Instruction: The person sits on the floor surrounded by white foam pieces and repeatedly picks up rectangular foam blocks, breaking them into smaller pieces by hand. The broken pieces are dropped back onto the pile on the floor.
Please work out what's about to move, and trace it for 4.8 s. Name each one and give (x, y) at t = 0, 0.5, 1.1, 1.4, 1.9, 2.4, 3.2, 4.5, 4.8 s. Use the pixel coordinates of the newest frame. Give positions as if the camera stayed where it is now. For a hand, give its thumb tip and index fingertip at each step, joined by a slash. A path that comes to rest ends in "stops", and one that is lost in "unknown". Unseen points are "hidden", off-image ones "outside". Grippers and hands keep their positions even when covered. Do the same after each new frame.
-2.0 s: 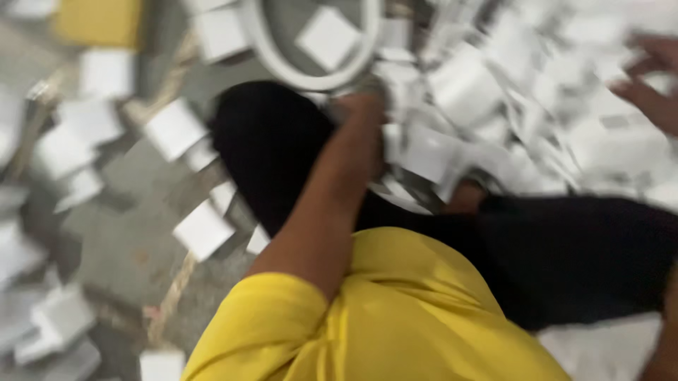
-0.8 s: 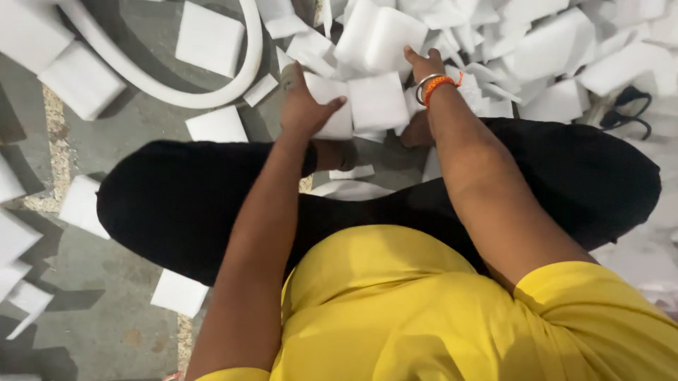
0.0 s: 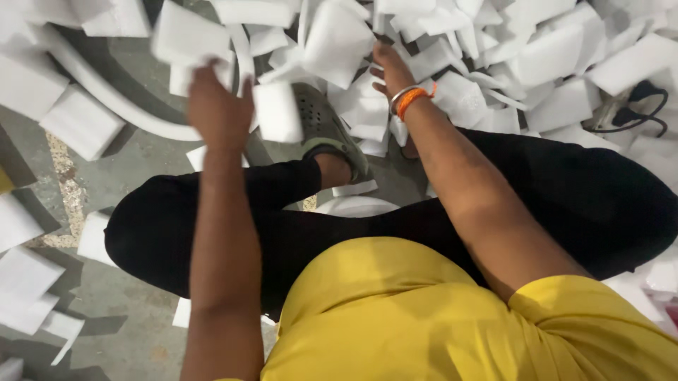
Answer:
white foam square slab: hidden hidden hidden hidden hidden hidden (256, 15) (250, 23) (307, 48)
white L-shaped foam piece: hidden hidden hidden hidden hidden (573, 42) (591, 53) (426, 42) (375, 44)
white foam block: (191, 37) (162, 16) stops
white folded foam piece: (337, 42) (257, 23) (257, 23) (257, 23) (257, 23) (257, 23) hidden hidden hidden
left hand: (251, 82)/(218, 61) (329, 166)/(304, 163) (325, 164)/(301, 151) (322, 169)/(298, 151) (356, 166)/(338, 146) (350, 135)/(335, 130) (281, 46)/(249, 26) (251, 67)/(213, 27) (315, 94)/(291, 52)
right hand: (375, 46)/(375, 42) (340, 77)/(337, 77) (376, 77)/(373, 74) (389, 104)/(385, 101) (514, 90)/(515, 77) (548, 62)/(590, 38) (626, 67)/(631, 63) (442, 51)/(459, 10) (389, 67)/outside

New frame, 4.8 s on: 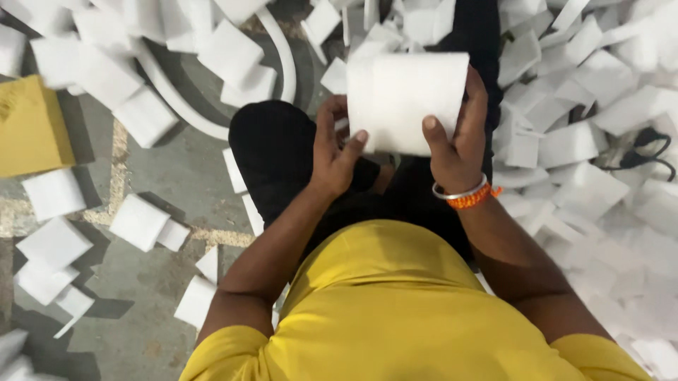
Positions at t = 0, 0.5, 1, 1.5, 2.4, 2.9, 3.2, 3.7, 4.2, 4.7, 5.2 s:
white foam square slab: (361, 101) (342, 97) (340, 91) (322, 74) outside (277, 22) (292, 66) (296, 60) outside outside outside
white L-shaped foam piece: (418, 104) (403, 88) (397, 84) (378, 60) outside outside (337, 43) (346, 43) outside outside outside
left hand: (363, 136)/(347, 102) (361, 113)/(322, 55) (362, 110)/(311, 48) (326, 76)/(301, 28) outside (257, 9)/outside (303, 94)/(263, 26) (313, 73)/(277, 24) outside outside outside
right hand: (428, 122)/(464, 73) (422, 102)/(444, 44) (418, 91)/(433, 41) (405, 51)/(406, 14) outside outside (362, 15)/(349, 3) (370, 48)/outside outside outside outside

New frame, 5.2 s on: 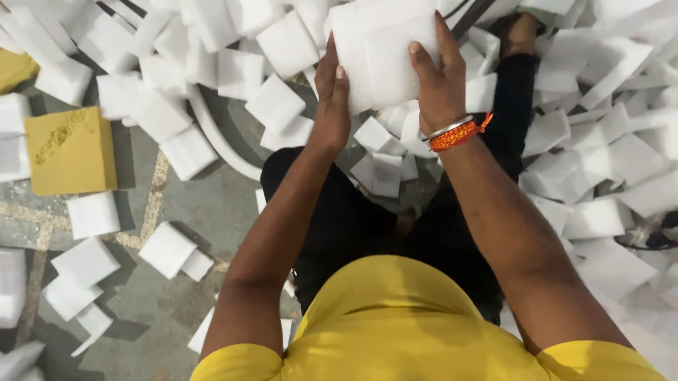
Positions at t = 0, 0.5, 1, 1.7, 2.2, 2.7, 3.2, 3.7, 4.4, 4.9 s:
white foam square slab: (347, 58) (352, 135) (354, 139) (331, 46) outside (322, 98) (321, 91) (304, 29) (296, 32) (193, 223)
white L-shaped foam piece: (397, 51) (397, 121) (409, 142) (387, 39) outside (373, 81) (370, 106) (360, 51) (352, 50) (212, 195)
left hand: (340, 70)/(332, 35) (365, 187)/(323, 109) (330, 139)/(351, 122) (307, 12)/outside outside (286, 88)/(307, 54) (328, 94)/(307, 72) (305, 33)/(294, 23) (304, 40)/(288, 27) (162, 214)/(148, 214)
right hand: (412, 48)/(429, 10) (418, 111)/(401, 93) (427, 122)/(437, 82) outside/(406, 5) outside (376, 42)/(379, 17) (392, 97)/(418, 36) (372, 24)/outside (355, 30)/outside (349, 134)/(348, 124)

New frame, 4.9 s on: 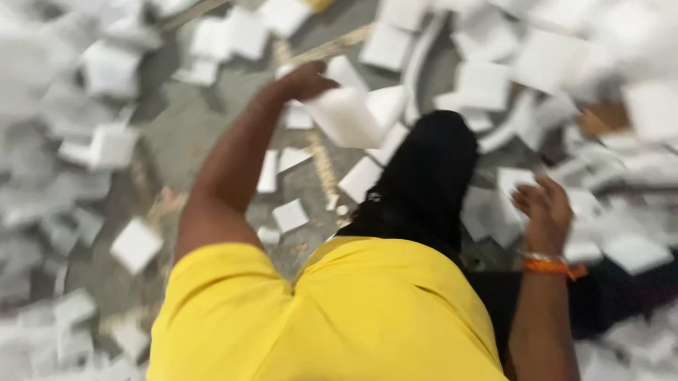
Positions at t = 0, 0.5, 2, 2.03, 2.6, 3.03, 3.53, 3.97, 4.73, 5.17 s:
white foam square slab: (390, 143) (390, 143) (525, 245) (525, 259) (521, 271) (542, 249) (606, 247) (575, 254) (601, 258) (623, 242)
white L-shaped foam piece: hidden hidden hidden hidden hidden hidden outside (669, 349) (646, 309) (659, 289)
left hand: (336, 86)/(323, 75) (194, 35)/(182, 35) (504, 239)/(522, 221) (509, 249)/(522, 228) (524, 272)/(526, 245) (539, 243)/(539, 221) (571, 254)/(579, 212) (562, 234)/(584, 208) (606, 288)/(617, 214) (632, 263)/(637, 201)
right hand: (536, 186)/(538, 177) (550, 202)/(546, 198) outside outside outside unknown

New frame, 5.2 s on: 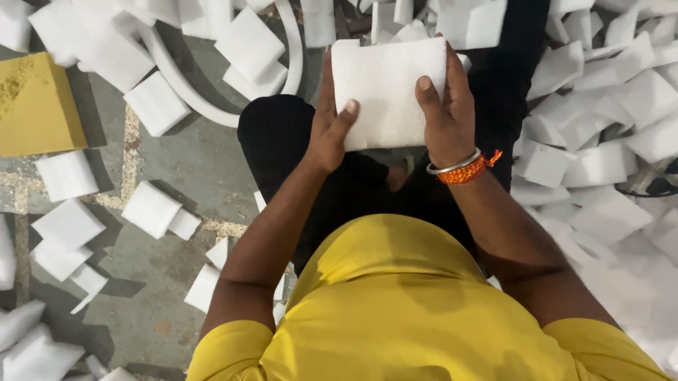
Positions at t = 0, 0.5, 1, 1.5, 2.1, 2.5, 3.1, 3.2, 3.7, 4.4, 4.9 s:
white foam square slab: (345, 93) outside outside (321, 24) (331, 78) (323, 54) outside outside outside (326, 11) (309, 29)
white L-shaped foam piece: (400, 93) outside outside (371, 16) (382, 70) (375, 43) outside outside outside outside (360, 39)
left hand: (360, 103)/(330, 51) outside outside (306, 18)/outside (353, 132)/(307, 49) (335, 71)/(302, 24) outside outside outside (326, 28)/outside (318, 66)/(304, 52)
right hand: (422, 82)/(436, 40) outside outside outside (409, 20)/(388, 24) (401, 57)/(414, 9) outside outside outside (394, 7)/outside (381, 60)/(406, 9)

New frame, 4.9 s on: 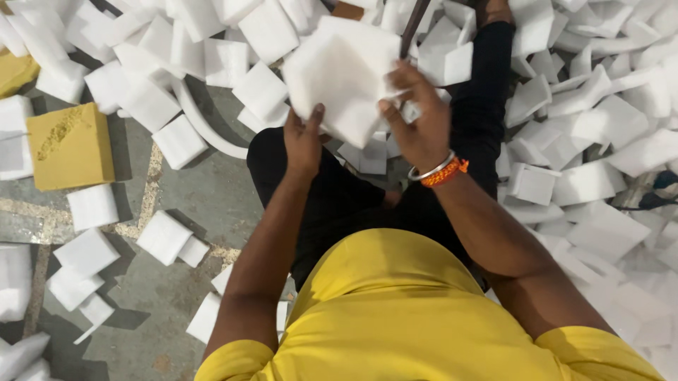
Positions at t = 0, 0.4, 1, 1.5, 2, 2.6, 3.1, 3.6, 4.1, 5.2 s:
white foam square slab: (316, 74) (296, 51) outside (295, 51) (187, 220) hidden hidden hidden hidden hidden
white L-shaped foam piece: (362, 83) (354, 65) (349, 12) (353, 68) (214, 195) hidden hidden hidden hidden hidden
white foam square slab: hidden hidden hidden hidden (255, 237) (255, 237) (282, 186) (314, 127) (372, 125) (366, 139)
left hand: (323, 105)/(310, 93) (300, 70)/(271, 50) outside (299, 58)/(282, 35) (161, 226)/(151, 209) (252, 239)/(217, 231) (276, 205)/(264, 201) (278, 147)/(258, 136) (333, 154)/(313, 138) (327, 132)/(330, 114)
right hand: (381, 101)/(404, 57) (352, 47)/(377, 11) outside (356, 59)/(378, 16) (359, 138)/(359, 122) (381, 143)/(380, 135) (482, 144)/(480, 139) (570, 62)/(581, 55) (597, 10)/(598, 24) (488, 124)/(486, 98)

